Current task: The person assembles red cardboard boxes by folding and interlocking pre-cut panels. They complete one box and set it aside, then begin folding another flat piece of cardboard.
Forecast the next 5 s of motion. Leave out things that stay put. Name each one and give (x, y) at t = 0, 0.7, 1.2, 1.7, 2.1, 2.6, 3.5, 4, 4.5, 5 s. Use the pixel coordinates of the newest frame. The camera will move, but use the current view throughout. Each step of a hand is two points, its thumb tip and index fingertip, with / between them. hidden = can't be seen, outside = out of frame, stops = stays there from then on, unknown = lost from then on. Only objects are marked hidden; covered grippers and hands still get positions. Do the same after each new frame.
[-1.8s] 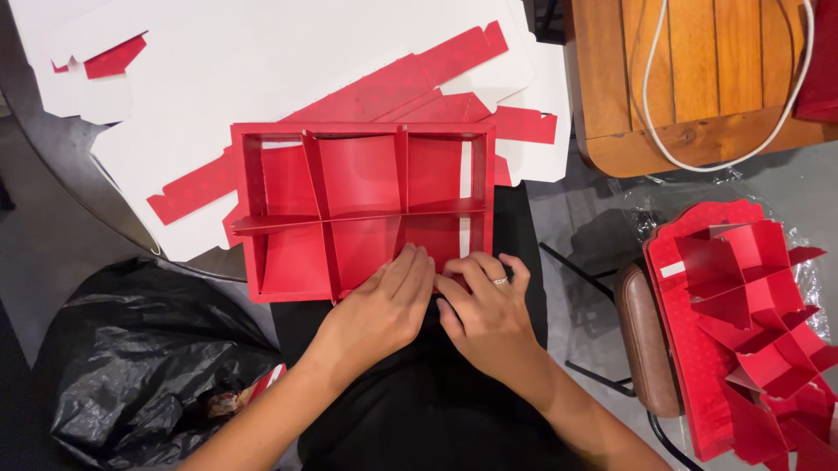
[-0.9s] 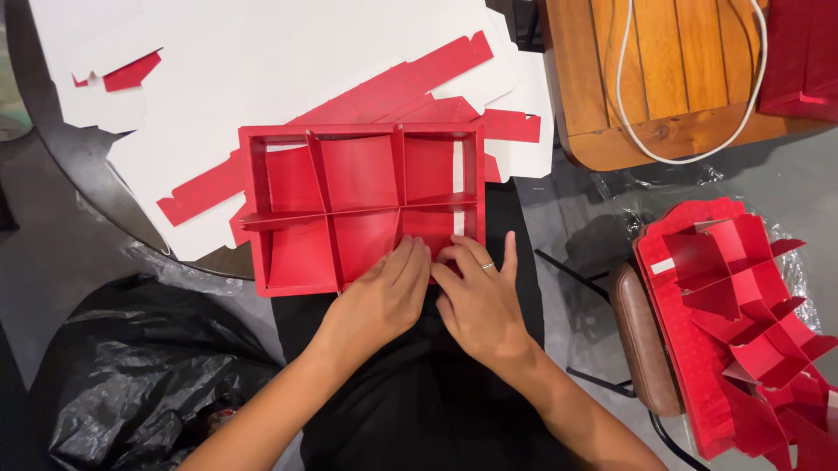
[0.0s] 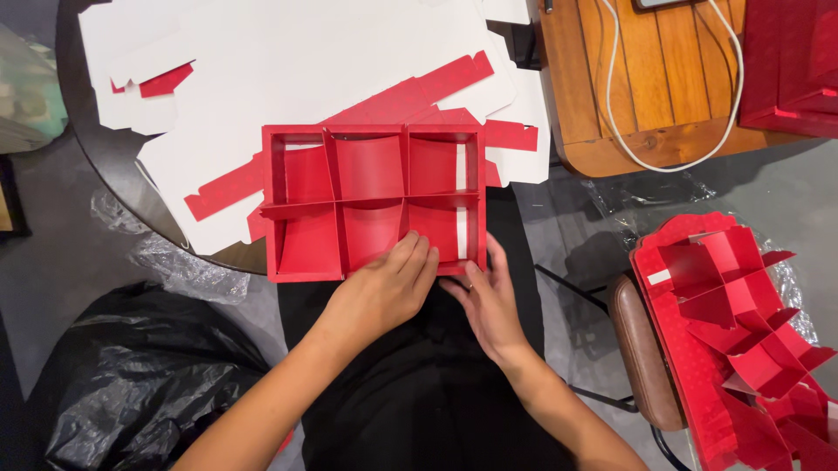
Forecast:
red cardboard box tray: (375, 201) (363, 233) (364, 244) (356, 233) (356, 221) (340, 202) (329, 203) (341, 187) (312, 159) (304, 168)
red cardboard divider grid: (372, 199) (354, 233) (356, 243) (350, 235) (352, 225) (336, 205) (324, 207) (339, 191) (312, 165) (303, 170)
left hand: (415, 276)/(430, 246) (397, 325)/(402, 306) (412, 330)/(403, 325) (409, 309)/(415, 275) (405, 296)/(417, 268) (392, 274)/(403, 251) (389, 281)/(384, 253) (410, 280)/(403, 242) (355, 259)/(364, 240) (223, 112)/(231, 97)
right hand: (471, 262)/(481, 229) (453, 302)/(466, 259) (456, 316)/(471, 270) (447, 305)/(464, 260) (446, 295)/(464, 250) (433, 274)/(449, 233) (421, 277)/(439, 235) (436, 254)/(464, 208) (387, 189)/(373, 153) (387, 171)/(356, 130)

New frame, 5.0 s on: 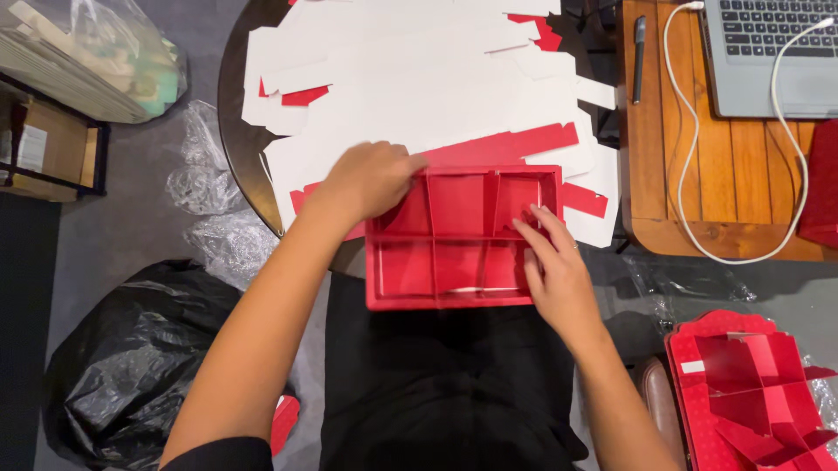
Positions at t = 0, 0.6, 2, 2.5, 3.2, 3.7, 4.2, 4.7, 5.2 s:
red cardboard box tray: (463, 237) (529, 285) (554, 229) (555, 228) (560, 235) (579, 243) (580, 250) (577, 252) (588, 264)
red cardboard divider grid: (462, 238) (529, 292) (559, 240) (561, 237) (565, 244) (580, 249) (580, 257) (585, 262) (603, 291)
left hand: (412, 181)/(417, 170) (450, 273)/(454, 230) (475, 250)/(474, 220) (476, 245)/(474, 217) (517, 201)/(519, 176) (531, 198)/(534, 179) (534, 205)/(537, 184) (512, 230)/(514, 190) (550, 333)/(457, 265)
right hand: (530, 255)/(518, 221) (546, 272)/(546, 241) (488, 246)/(501, 252) (491, 243)/(497, 243) (532, 200)/(532, 195) (545, 197)/(550, 200) (548, 205)/(549, 207) (580, 223)/(585, 206) (687, 329)/(709, 300)

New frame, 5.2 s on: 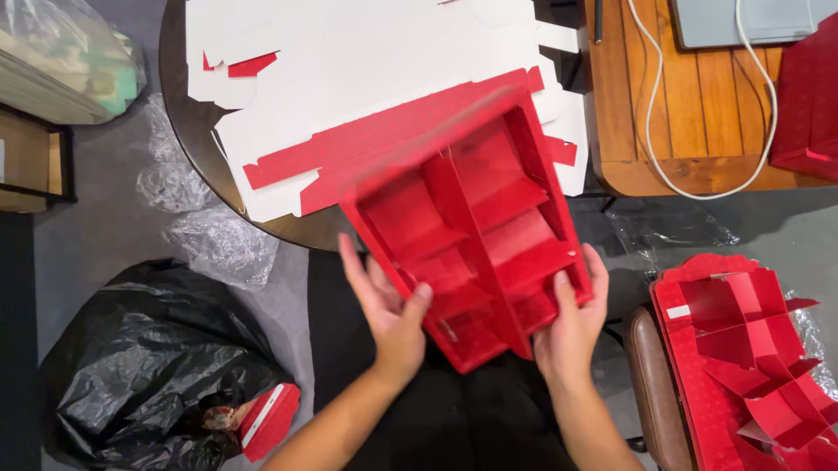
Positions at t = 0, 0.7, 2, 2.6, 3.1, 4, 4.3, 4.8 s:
red cardboard box tray: (469, 229) (512, 298) (537, 283) (525, 283) (525, 302) (512, 331) (510, 329) (505, 321)
red cardboard divider grid: (482, 251) (513, 321) (543, 295) (533, 293) (535, 317) (521, 337) stops
left hand: (428, 290)/(351, 240) (433, 281)/(452, 235) (441, 315)/(453, 248) (437, 319)/(446, 252) (444, 346)/(437, 275) (433, 338)/(426, 254) (441, 332)/(427, 250) (443, 317)/(417, 239)
right hand: (561, 277)/(582, 250) (571, 218)/(555, 193) (465, 298)/(470, 298) (457, 300)/(463, 300) (477, 280)/(477, 263) (468, 312)/(458, 295) (466, 306)/(463, 299) (456, 308)/(443, 286)

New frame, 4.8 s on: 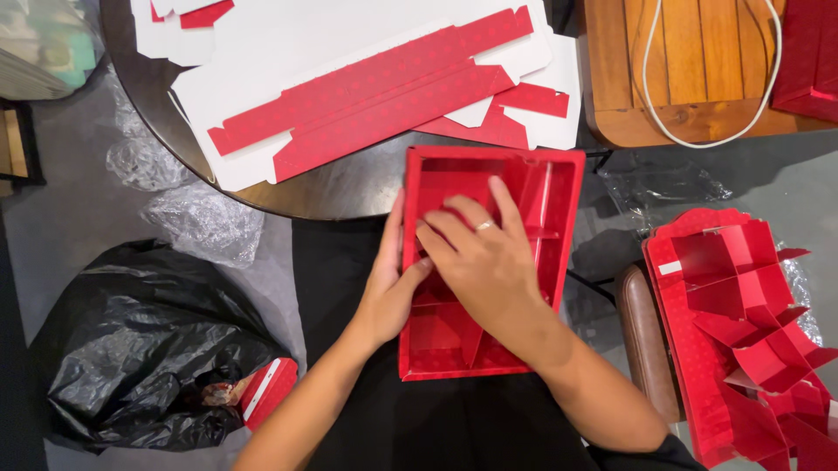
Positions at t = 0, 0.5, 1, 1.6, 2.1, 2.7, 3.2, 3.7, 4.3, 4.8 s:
red cardboard box tray: (488, 263) (447, 205) (447, 214) (445, 203) (453, 207) (470, 201) (478, 207) (474, 199) (419, 163) (405, 103)
red cardboard divider grid: (501, 267) (476, 218) (479, 224) (478, 216) (488, 220) (497, 227) (493, 232) (492, 229) (445, 177) (401, 99)
left hand: (429, 263)/(400, 189) (423, 257)/(353, 194) (426, 259)/(358, 197) (418, 243)/(351, 176) (428, 251)/(364, 184) (435, 272)/(379, 214) (435, 273)/(386, 218) (434, 273)/(381, 219) (389, 216)/(311, 169) (329, 115)/(315, 64)
right hand: (440, 250)/(426, 228) (484, 236)/(503, 198) (487, 234)/(497, 210) (484, 223)/(495, 210) (496, 219)/(507, 236) (504, 214)/(502, 198) (497, 229)/(496, 222) (497, 233)/(510, 246) (477, 234)/(496, 203) (474, 105)/(478, 97)

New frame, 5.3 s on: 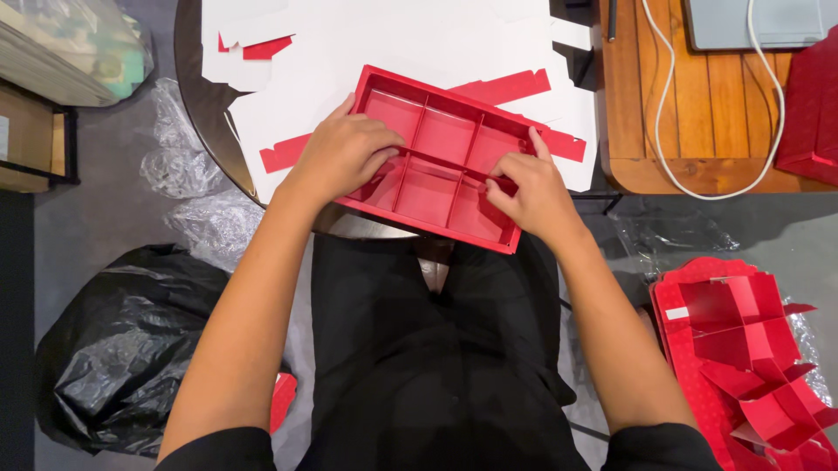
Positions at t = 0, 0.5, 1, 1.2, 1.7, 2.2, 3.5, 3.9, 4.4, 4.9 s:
red cardboard box tray: (437, 158) (436, 157) (440, 153) (440, 152) (427, 152) (431, 150) (444, 150) (445, 147) (436, 171) (425, 189)
red cardboard divider grid: (436, 161) (433, 156) (439, 148) (442, 149) (431, 148) (434, 148) (441, 152) (441, 152) (438, 173) (438, 191)
left hand: (394, 154)/(396, 147) (387, 146)/(398, 140) (390, 142)/(399, 133) (366, 137)/(372, 120) (351, 132)/(356, 124) (354, 138)/(361, 130) (394, 147)/(399, 140) (380, 137)/(379, 104) (499, 179)/(500, 178) (512, 186)/(509, 186)
right hand: (492, 183)/(502, 180) (489, 178)/(494, 171) (498, 172)/(505, 166) (500, 174)/(508, 165) (493, 170)/(501, 164) (494, 173)/(501, 167) (492, 178)/(494, 172) (536, 194)/(563, 158) (525, 214)/(536, 174) (531, 226)/(538, 187)

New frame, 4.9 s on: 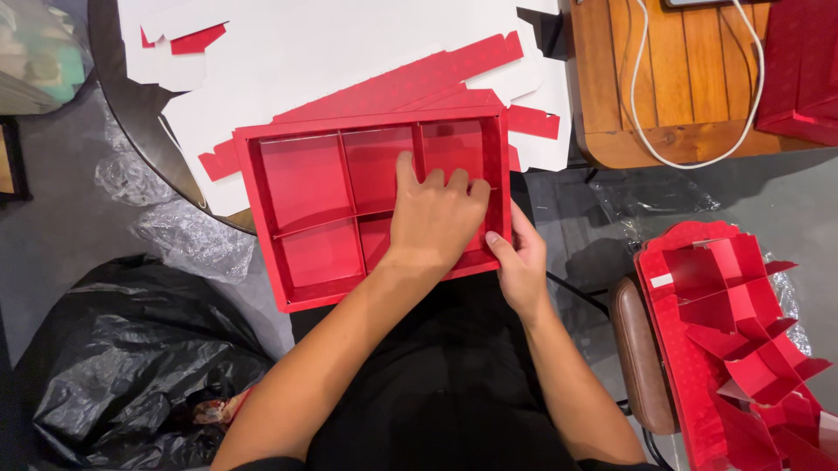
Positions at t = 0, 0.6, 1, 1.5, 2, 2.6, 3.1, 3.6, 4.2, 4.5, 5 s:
red cardboard box tray: (377, 207) (388, 222) (441, 230) (508, 287) (538, 298) (541, 306) (448, 281) (446, 305) (442, 300) (437, 296) (411, 276)
red cardboard divider grid: (390, 209) (393, 232) (447, 248) (503, 316) (530, 327) (533, 338) (454, 298) (459, 329) (456, 319) (446, 308) (416, 289)
left hand: (465, 198)/(463, 198) (485, 220)/(487, 202) (334, 292)/(273, 221) (375, 343)/(351, 266) (399, 356)/(370, 278) (400, 361)/(372, 286) (350, 340)/(300, 274) (350, 369)/(294, 301) (352, 367)/(292, 292) (347, 341)/(279, 269) (519, 303)/(514, 294)
right hand: (490, 234)/(495, 191) (497, 248)/(506, 207) (533, 271)/(544, 231) (409, 338)/(407, 320) (425, 322)/(411, 305) (418, 334)/(407, 323) (619, 330)/(649, 265) (626, 333)/(602, 263) (571, 340)/(589, 258) (560, 343)/(586, 255) (530, 340)/(563, 248)

